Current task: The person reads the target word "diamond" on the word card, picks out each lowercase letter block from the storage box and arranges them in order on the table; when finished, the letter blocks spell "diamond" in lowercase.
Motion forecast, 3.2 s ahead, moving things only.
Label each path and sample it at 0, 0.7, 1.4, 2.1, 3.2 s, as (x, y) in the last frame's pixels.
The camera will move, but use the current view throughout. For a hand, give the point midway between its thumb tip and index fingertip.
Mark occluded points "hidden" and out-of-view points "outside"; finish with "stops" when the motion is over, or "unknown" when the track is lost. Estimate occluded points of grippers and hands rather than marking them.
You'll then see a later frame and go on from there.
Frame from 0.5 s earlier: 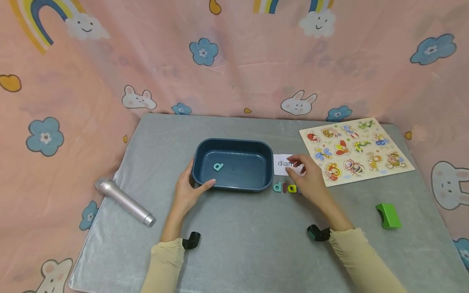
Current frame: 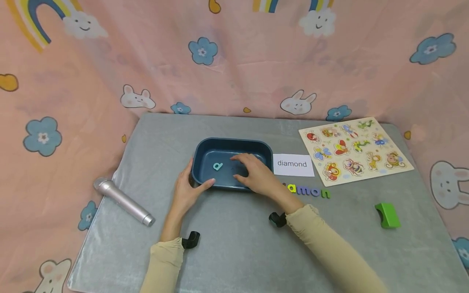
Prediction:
teal letter d block: (218, 166) (220, 168) (230, 165) (288, 165) (337, 193)
right hand: (239, 168) (224, 171) (234, 167) (291, 166) (340, 194)

